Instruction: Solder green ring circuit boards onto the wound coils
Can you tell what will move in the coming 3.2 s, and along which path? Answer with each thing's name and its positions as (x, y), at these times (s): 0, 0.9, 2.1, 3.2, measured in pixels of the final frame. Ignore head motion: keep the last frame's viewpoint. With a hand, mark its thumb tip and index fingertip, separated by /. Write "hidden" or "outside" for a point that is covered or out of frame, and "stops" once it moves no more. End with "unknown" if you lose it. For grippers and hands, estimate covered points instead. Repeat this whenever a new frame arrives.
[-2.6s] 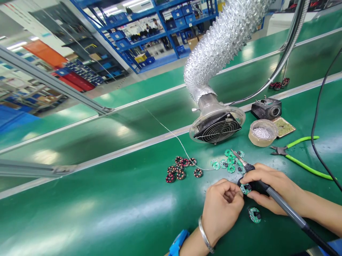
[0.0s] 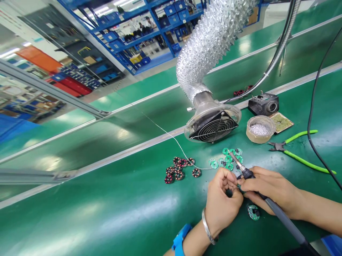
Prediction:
soldering iron: (268, 201) (270, 193) (277, 181) (269, 181)
green ring board on coil: (240, 188) (242, 188) (248, 183) (241, 187)
left hand: (241, 191)/(234, 186) (241, 194)/(233, 185) (243, 190)/(245, 186) (244, 191)/(245, 189)
right hand: (249, 192)/(241, 192) (250, 189)/(242, 186) (256, 185)/(250, 176) (251, 189)/(247, 180)

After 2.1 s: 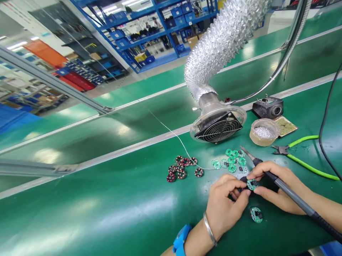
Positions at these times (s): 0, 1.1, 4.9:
soldering iron: (281, 184) (273, 183) hidden
green ring board on coil: (252, 184) (220, 190) (103, 135)
bunch of wound coils: (227, 100) (227, 100) (171, 121)
left hand: (246, 192)/(248, 188) (247, 193)/(248, 191) (171, 122)/(169, 117)

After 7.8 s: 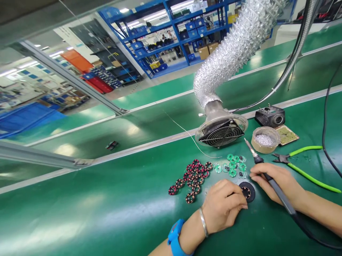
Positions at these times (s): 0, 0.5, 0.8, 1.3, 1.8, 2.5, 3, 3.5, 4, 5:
soldering iron: (273, 183) (270, 186) (272, 187) (273, 185) (262, 199) (266, 197) (261, 187) (279, 186) (277, 183) (284, 189)
green ring circuit board: (243, 175) (255, 179) (257, 182) (256, 182) (244, 196) (246, 192) (243, 183) (255, 180) stops
left hand: (244, 203)/(248, 208) (246, 205)/(243, 187) (249, 201)/(253, 200) (234, 205)/(239, 201) (236, 198)/(238, 200) (243, 199)/(242, 202) (231, 193)/(235, 196) (215, 158)/(214, 160) (213, 159)/(214, 159) (214, 161)/(214, 158)
right hand: (256, 176)/(251, 175) (263, 183)/(249, 177) (262, 184)/(251, 178) (261, 184)/(250, 184) (251, 196)/(237, 194) (251, 194)/(239, 190) (248, 183)/(239, 181) (263, 183)/(254, 177) (264, 179)/(255, 172) (267, 178)/(259, 173)

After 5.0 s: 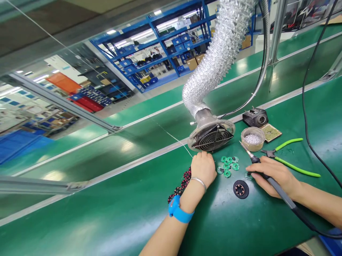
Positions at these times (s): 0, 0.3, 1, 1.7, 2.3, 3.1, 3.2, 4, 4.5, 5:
soldering iron: (270, 180) (270, 181) (273, 180) (298, 198) (292, 197) (294, 196) (294, 196) (264, 185) (262, 181) (251, 191)
green ring circuit board: (248, 176) (248, 176) (248, 176) (248, 176) (248, 176) (248, 176) (248, 176) (246, 179) (245, 181) (239, 190)
left hand: (210, 165)/(210, 163) (205, 161)/(207, 161) (198, 157)/(200, 160) (229, 182)/(236, 182) (226, 182)/(234, 183) (226, 182)/(234, 182) (227, 182)/(234, 183) (232, 200)/(236, 188) (238, 206)/(247, 207) (232, 194)/(235, 195)
right hand: (256, 173)/(247, 169) (256, 173)/(248, 170) (257, 172)/(249, 169) (281, 193)/(272, 187) (277, 193)/(266, 188) (279, 194)/(268, 188) (278, 194)/(268, 188) (256, 180)/(248, 181) (251, 182)/(243, 179) (243, 190)/(231, 190)

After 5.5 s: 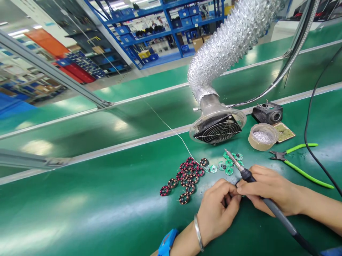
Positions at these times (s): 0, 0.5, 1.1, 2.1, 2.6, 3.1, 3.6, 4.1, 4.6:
soldering iron: (265, 199) (271, 211) (298, 232) (301, 230) (296, 228) (299, 213) (261, 198) (262, 191) (268, 200)
right hand: (251, 193)/(238, 193) (258, 200)/(242, 201) (282, 226)/(265, 218) (284, 222)/(269, 216) (281, 221)/(266, 215) (284, 211)/(269, 198) (249, 195)/(238, 196) (249, 195)/(238, 188) (251, 195)/(240, 193)

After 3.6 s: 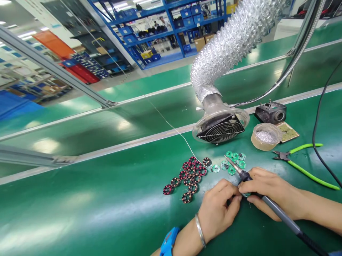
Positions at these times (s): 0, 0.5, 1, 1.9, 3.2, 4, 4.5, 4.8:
soldering iron: (265, 198) (265, 191) (272, 200) (296, 208) (298, 193) (266, 199) (268, 209) (268, 207)
left hand: (237, 197)/(242, 200) (242, 200)/(246, 201) (241, 195)/(242, 203) (241, 197)/(240, 201) (249, 211)/(241, 192) (237, 199)/(237, 200) (241, 196)/(241, 200) (238, 195)/(239, 201)
right hand: (252, 196)/(241, 196) (252, 195)/(241, 188) (255, 195)/(243, 193) (281, 211)/(267, 203) (278, 191)/(269, 178) (251, 193)/(241, 192) (254, 199)/(241, 200) (255, 198)/(241, 197)

